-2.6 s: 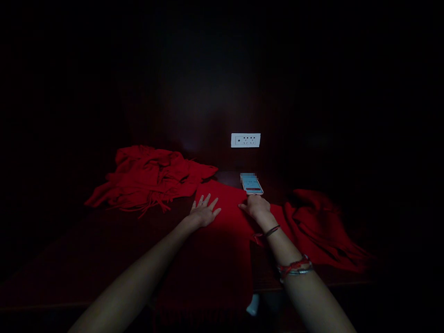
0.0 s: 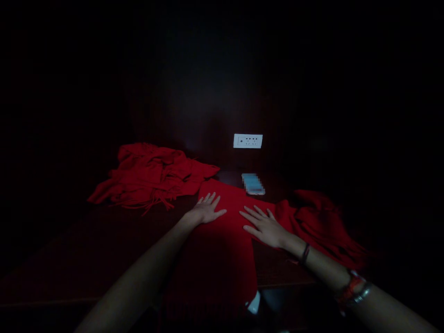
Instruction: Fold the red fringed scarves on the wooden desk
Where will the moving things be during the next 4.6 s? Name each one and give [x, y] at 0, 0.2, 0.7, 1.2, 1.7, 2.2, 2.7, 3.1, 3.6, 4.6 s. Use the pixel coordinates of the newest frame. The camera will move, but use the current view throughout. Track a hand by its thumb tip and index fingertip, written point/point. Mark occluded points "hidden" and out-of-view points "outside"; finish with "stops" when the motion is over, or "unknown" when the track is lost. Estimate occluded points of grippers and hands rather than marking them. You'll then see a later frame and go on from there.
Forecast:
right hand: [245, 228]/[240, 212] [263, 230]/[258, 214] [228, 203]/[231, 193] [246, 191]/[243, 188] [250, 201]/[247, 199] [233, 216]/[230, 199] [243, 219]/[240, 206] unknown

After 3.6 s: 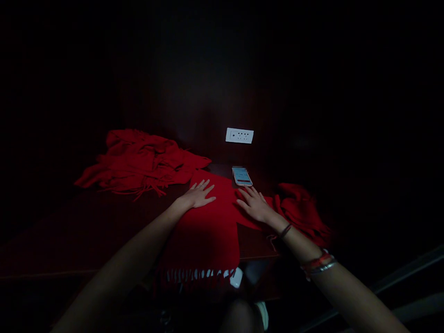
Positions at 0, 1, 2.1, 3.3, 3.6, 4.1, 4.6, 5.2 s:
left hand: [216, 199]/[213, 186] [217, 199]/[215, 188] [211, 192]/[216, 186] [210, 190]/[211, 184] [210, 191]/[214, 184] [208, 191]/[211, 184] [212, 196]/[216, 189] [214, 197]/[217, 189]
right hand: [237, 202]/[239, 191] [242, 206]/[247, 198] [223, 198]/[219, 199] [257, 219]/[256, 225] [236, 195]/[231, 197] [261, 208]/[257, 209] [229, 207]/[223, 208] [248, 212]/[241, 205]

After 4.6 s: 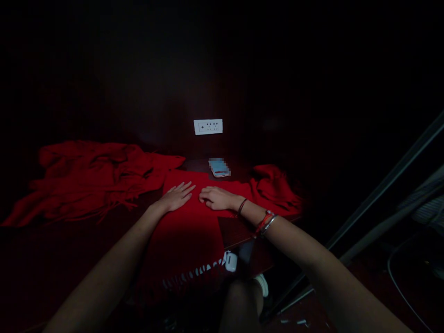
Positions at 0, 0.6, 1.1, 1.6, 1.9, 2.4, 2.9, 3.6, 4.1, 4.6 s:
red fringed scarf: [199, 208] [202, 207] [201, 209] [196, 205] [192, 205] [190, 203] [190, 204] [189, 205] [196, 206] [201, 207]
left hand: [192, 195]/[195, 186] [194, 195]/[196, 186] [193, 196]/[196, 189] [170, 211]/[182, 201] [169, 207]/[174, 205] [167, 207]/[170, 208] [173, 209]/[177, 211] [169, 211]/[177, 214] [183, 202]/[186, 200] [201, 198]/[199, 187]
right hand: [209, 202]/[204, 204] [228, 202]/[221, 196] [211, 207]/[211, 193] [209, 215]/[204, 210] [200, 217]/[201, 209] [196, 209]/[196, 211] [197, 211]/[194, 211] [194, 213]/[192, 216] [221, 222]/[210, 218] [224, 217]/[221, 203]

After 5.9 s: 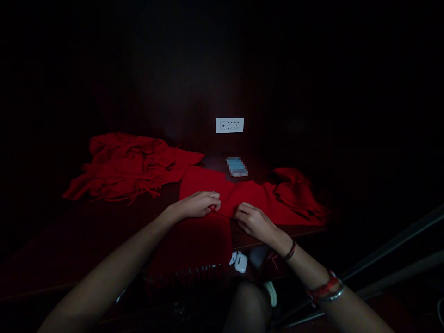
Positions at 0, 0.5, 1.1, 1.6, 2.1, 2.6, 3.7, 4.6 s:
red fringed scarf: [219, 205] [216, 202] [214, 203] [213, 201] [213, 202] [218, 198] [279, 210] [228, 189]
left hand: [210, 206]/[215, 212] [217, 186]/[219, 183] [201, 181]/[200, 173] [202, 184]/[197, 177] [203, 173]/[203, 170] [214, 173]/[216, 166] [247, 178]/[247, 178] [218, 163]/[214, 164]
right hand: [237, 219]/[235, 222] [235, 192]/[232, 186] [232, 198]/[237, 188] unknown

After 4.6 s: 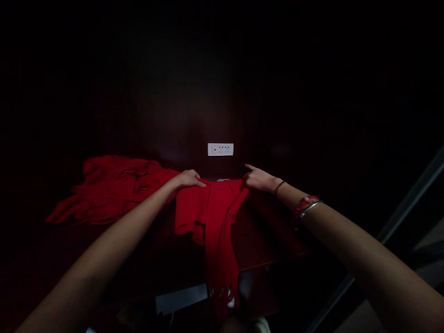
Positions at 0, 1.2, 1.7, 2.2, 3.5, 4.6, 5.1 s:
red fringed scarf: [216, 211] [188, 225] [219, 224] [200, 232] [203, 219] [208, 220] [210, 222]
left hand: [208, 185]/[204, 186] [152, 202]/[160, 195] [172, 202]/[174, 201] [148, 175]/[146, 162] [205, 210]/[201, 199] [212, 215]/[209, 198] [208, 220]/[205, 206]
right hand: [250, 182]/[251, 186] [245, 191]/[245, 196] unknown

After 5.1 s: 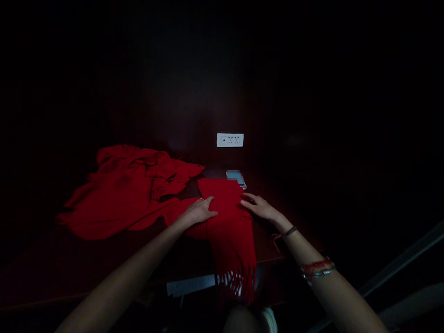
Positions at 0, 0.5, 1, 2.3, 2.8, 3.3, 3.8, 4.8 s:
left hand: [217, 212]/[213, 198] [210, 212]/[215, 197] [215, 217]/[210, 197] [212, 210]/[211, 198] [217, 220]/[215, 199] [210, 221]/[217, 213] [210, 224]/[215, 212] [209, 217]/[209, 217]

